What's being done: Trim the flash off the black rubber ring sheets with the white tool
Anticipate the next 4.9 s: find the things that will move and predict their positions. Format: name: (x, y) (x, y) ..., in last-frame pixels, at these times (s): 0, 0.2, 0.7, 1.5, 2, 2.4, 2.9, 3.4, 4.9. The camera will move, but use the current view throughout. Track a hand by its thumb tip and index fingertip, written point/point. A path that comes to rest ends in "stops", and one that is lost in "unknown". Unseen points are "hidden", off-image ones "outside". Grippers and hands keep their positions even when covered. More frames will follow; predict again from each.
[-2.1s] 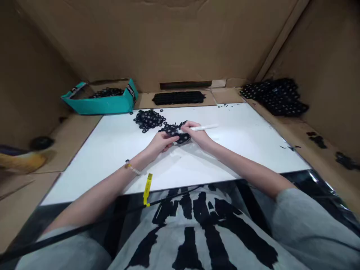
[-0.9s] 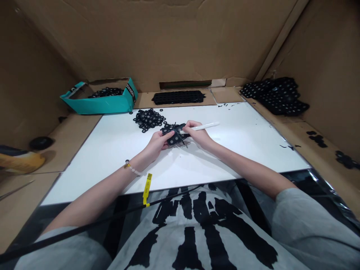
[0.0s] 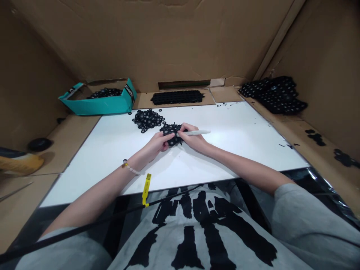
white pen-shaped trimming tool: (195, 133) (199, 127) (198, 127) (197, 133) (201, 126) (199, 128) (201, 128) (198, 133) (199, 128)
right hand: (180, 132)/(184, 135) (182, 128)/(187, 131) (180, 126)/(185, 129) (180, 131)/(184, 135) (182, 123)/(188, 128) (178, 126)/(185, 130) (180, 127)/(187, 130) (180, 130)/(185, 134) (179, 128)/(187, 131)

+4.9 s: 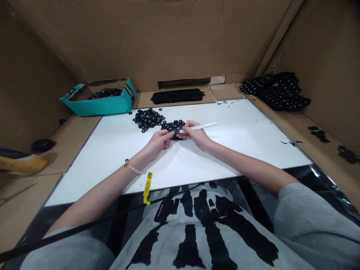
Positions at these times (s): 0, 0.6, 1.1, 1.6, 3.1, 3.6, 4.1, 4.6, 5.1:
black rubber ring sheet: (173, 129) (172, 129) (172, 129) (172, 129) (185, 124) (192, 133) (164, 143) (168, 144) (157, 146)
white pen-shaped trimming tool: (199, 127) (194, 133) (193, 133) (192, 132) hidden hidden (200, 118) stops
left hand: (176, 133)/(169, 138) (177, 135)/(167, 139) (176, 135)/(169, 139) (177, 134)/(170, 138) (161, 125)/(167, 125) (178, 144)/(178, 144) unknown
right hand: (179, 127)/(187, 129) (178, 131)/(183, 134) (178, 131)/(183, 134) (179, 130)/(183, 133) (192, 115)/(188, 120) (195, 114)/(188, 120) (186, 128)/(186, 129) (190, 131)/(190, 129) (193, 116)/(192, 112)

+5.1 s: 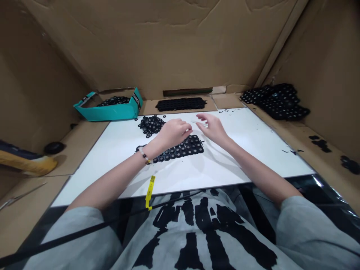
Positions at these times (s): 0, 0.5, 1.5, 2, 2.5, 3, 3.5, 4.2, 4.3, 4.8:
black rubber ring sheet: (174, 151) (174, 151) (174, 151) (174, 151) (174, 151) (174, 151) (174, 151) (169, 148) (169, 147) (165, 145)
left hand: (192, 132)/(190, 134) (203, 139)/(204, 141) (199, 145)/(201, 144) (180, 158)/(187, 156) (184, 160)/(183, 159) (156, 107)/(160, 108) (181, 127)/(183, 130) (167, 148)/(166, 144) (159, 149)/(157, 146) (163, 138)/(168, 133)
right hand: (195, 123)/(194, 119) (146, 155)/(150, 145) (144, 168)/(153, 151) (161, 172)/(160, 167) (180, 164)/(184, 168) (146, 174)/(153, 164) (168, 142)/(177, 145) (192, 130)/(190, 124) (193, 128)/(191, 123) (189, 137)/(186, 129)

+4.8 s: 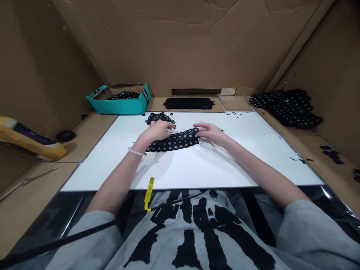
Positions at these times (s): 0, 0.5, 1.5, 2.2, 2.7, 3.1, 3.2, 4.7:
black rubber ring sheet: (172, 142) (169, 143) (172, 143) (171, 144) (172, 145) (171, 144) (172, 145) (179, 145)
left hand: (169, 135)/(174, 131) (188, 134)/(192, 131) (160, 117)/(161, 116) (173, 122)/(174, 122) (183, 131)/(182, 129) (180, 129)/(179, 128) (165, 118)/(164, 118) (158, 115)/(157, 116)
right hand: (195, 135)/(193, 128) (196, 139)/(191, 131) (192, 137)/(196, 137) (191, 139)/(193, 138) (189, 137)/(189, 138) (189, 138)/(191, 142) stops

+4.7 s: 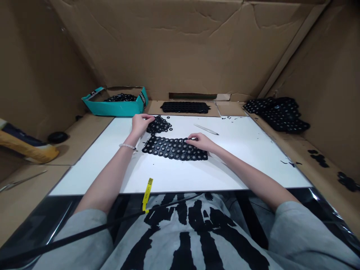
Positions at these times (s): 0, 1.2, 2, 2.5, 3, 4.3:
black rubber ring sheet: (175, 149) (177, 150) (177, 150) (179, 151) (179, 149) (183, 148)
left hand: (155, 119)/(154, 119) (161, 118)/(160, 116) (152, 118)/(152, 120) (183, 144)/(180, 142) (156, 118)/(156, 117) unknown

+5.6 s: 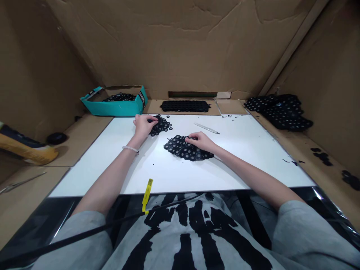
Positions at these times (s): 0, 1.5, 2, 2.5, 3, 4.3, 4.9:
left hand: (158, 120)/(158, 120) (180, 137)/(180, 135) (167, 120)/(168, 123) (179, 139)/(180, 134) (176, 132)/(175, 134) (180, 138)/(181, 135) (179, 137)/(178, 137)
right hand: (185, 140)/(188, 144) (186, 139)/(182, 139) (186, 140)/(192, 146) (187, 139)/(189, 144) (186, 139)/(190, 146) (186, 138)/(186, 143) (185, 141)/(188, 144)

